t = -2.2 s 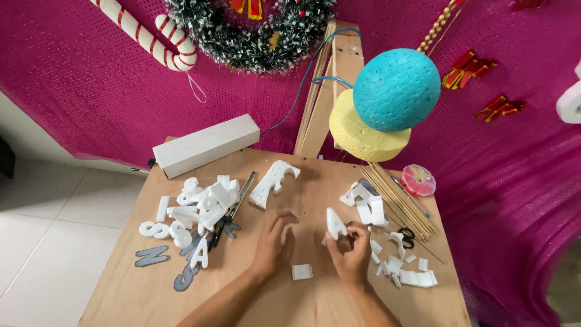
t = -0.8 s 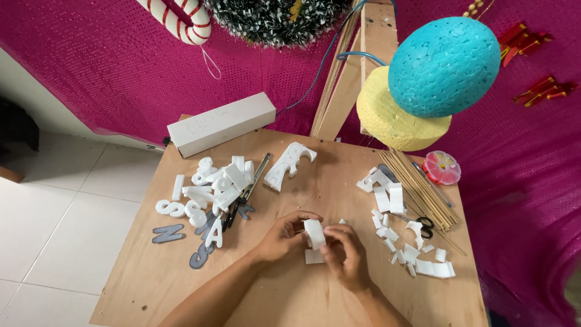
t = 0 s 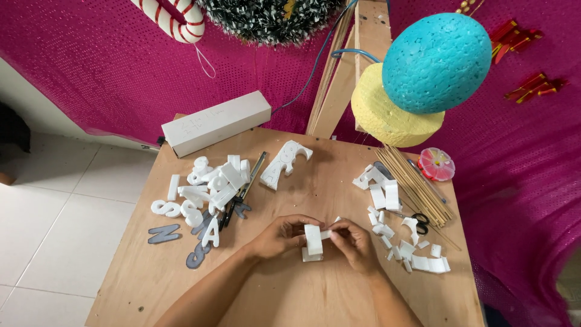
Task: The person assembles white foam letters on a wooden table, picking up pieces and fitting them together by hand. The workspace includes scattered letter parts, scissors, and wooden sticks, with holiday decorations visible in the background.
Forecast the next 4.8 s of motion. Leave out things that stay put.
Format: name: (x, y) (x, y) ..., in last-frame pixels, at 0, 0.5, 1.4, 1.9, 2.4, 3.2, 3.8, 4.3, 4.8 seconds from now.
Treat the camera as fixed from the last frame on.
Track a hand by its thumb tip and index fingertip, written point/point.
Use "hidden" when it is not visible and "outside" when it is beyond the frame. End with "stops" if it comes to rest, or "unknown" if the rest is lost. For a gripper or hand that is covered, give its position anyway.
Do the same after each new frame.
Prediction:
white foam letter A: (313, 240) (310, 218) (341, 192) (323, 177) (321, 178) (320, 181) stops
left hand: (308, 239)/(320, 225) (308, 224)/(300, 214) (291, 204)/(293, 200) (302, 191)/(306, 186) (312, 178)/(316, 169) (311, 181)/(317, 168) (312, 184)/(317, 169) stops
right hand: (332, 234)/(329, 234) (380, 229)/(371, 225) (349, 196)/(353, 186) (332, 175)/(331, 160) (326, 180)/(329, 165) (327, 183)/(327, 169) (329, 181)/(329, 171) stops

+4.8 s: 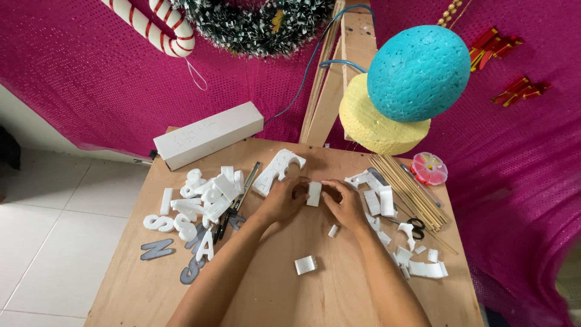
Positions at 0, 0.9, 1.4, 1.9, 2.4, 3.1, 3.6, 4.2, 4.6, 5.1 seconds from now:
white foam letter A: (314, 193) (314, 197) (313, 200) (312, 202) (312, 205) (312, 207) (313, 209) (313, 211) stops
left hand: (304, 197)/(309, 182) (301, 196)/(309, 185) (300, 196)/(308, 185) (300, 197)/(306, 187) (301, 195)/(306, 189) (302, 195)/(306, 194) (302, 196)/(307, 196) (302, 199)/(306, 199) stops
right hand: (323, 193)/(322, 183) (327, 196)/(322, 187) (330, 198)/(322, 190) (331, 200)/(320, 192) (331, 201)/(320, 194) (332, 200)/(320, 196) (332, 201)/(319, 198) stops

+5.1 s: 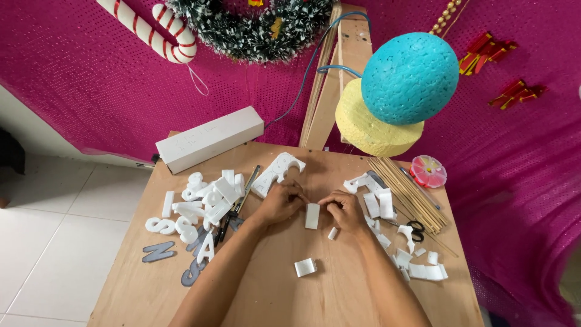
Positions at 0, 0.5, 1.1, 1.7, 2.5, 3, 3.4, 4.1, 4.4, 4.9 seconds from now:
white foam letter A: (312, 216) (312, 217) (309, 223) (309, 223) (301, 231) (243, 212) (224, 229) (186, 261) stops
large white foam piece with cutouts: (276, 173) (276, 173) (276, 173) (276, 173) (276, 173) (276, 173) (276, 173) (284, 175) (296, 179) (310, 189)
left hand: (302, 203)/(306, 204) (301, 203)/(307, 205) (301, 204)/(306, 209) (294, 204)/(297, 209) (302, 241)/(309, 221) (236, 221)/(246, 200) (204, 224)/(216, 199) (267, 205)/(273, 186) (271, 202)/(280, 189) (284, 200)/(293, 186)
right hand: (330, 204)/(319, 204) (329, 205)/(319, 206) (329, 205)/(322, 213) (337, 211)/(333, 204) (320, 247)/(311, 227) (341, 222)/(331, 214) (344, 226)/(333, 216) (348, 216)/(344, 209) (347, 214)/(342, 207) (330, 202)/(330, 190)

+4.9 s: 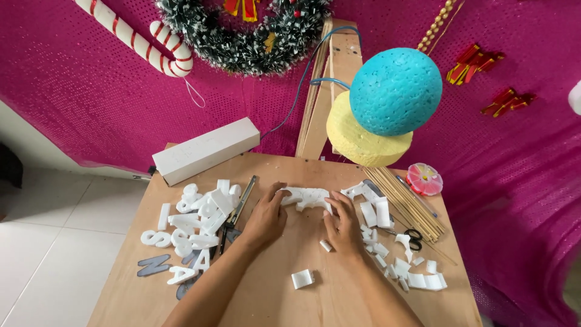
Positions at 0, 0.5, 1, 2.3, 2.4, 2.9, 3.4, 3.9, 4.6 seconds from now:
right hand: (326, 212)/(326, 199) (322, 214)/(324, 205) (318, 219)/(317, 205) (321, 218)/(318, 208) stops

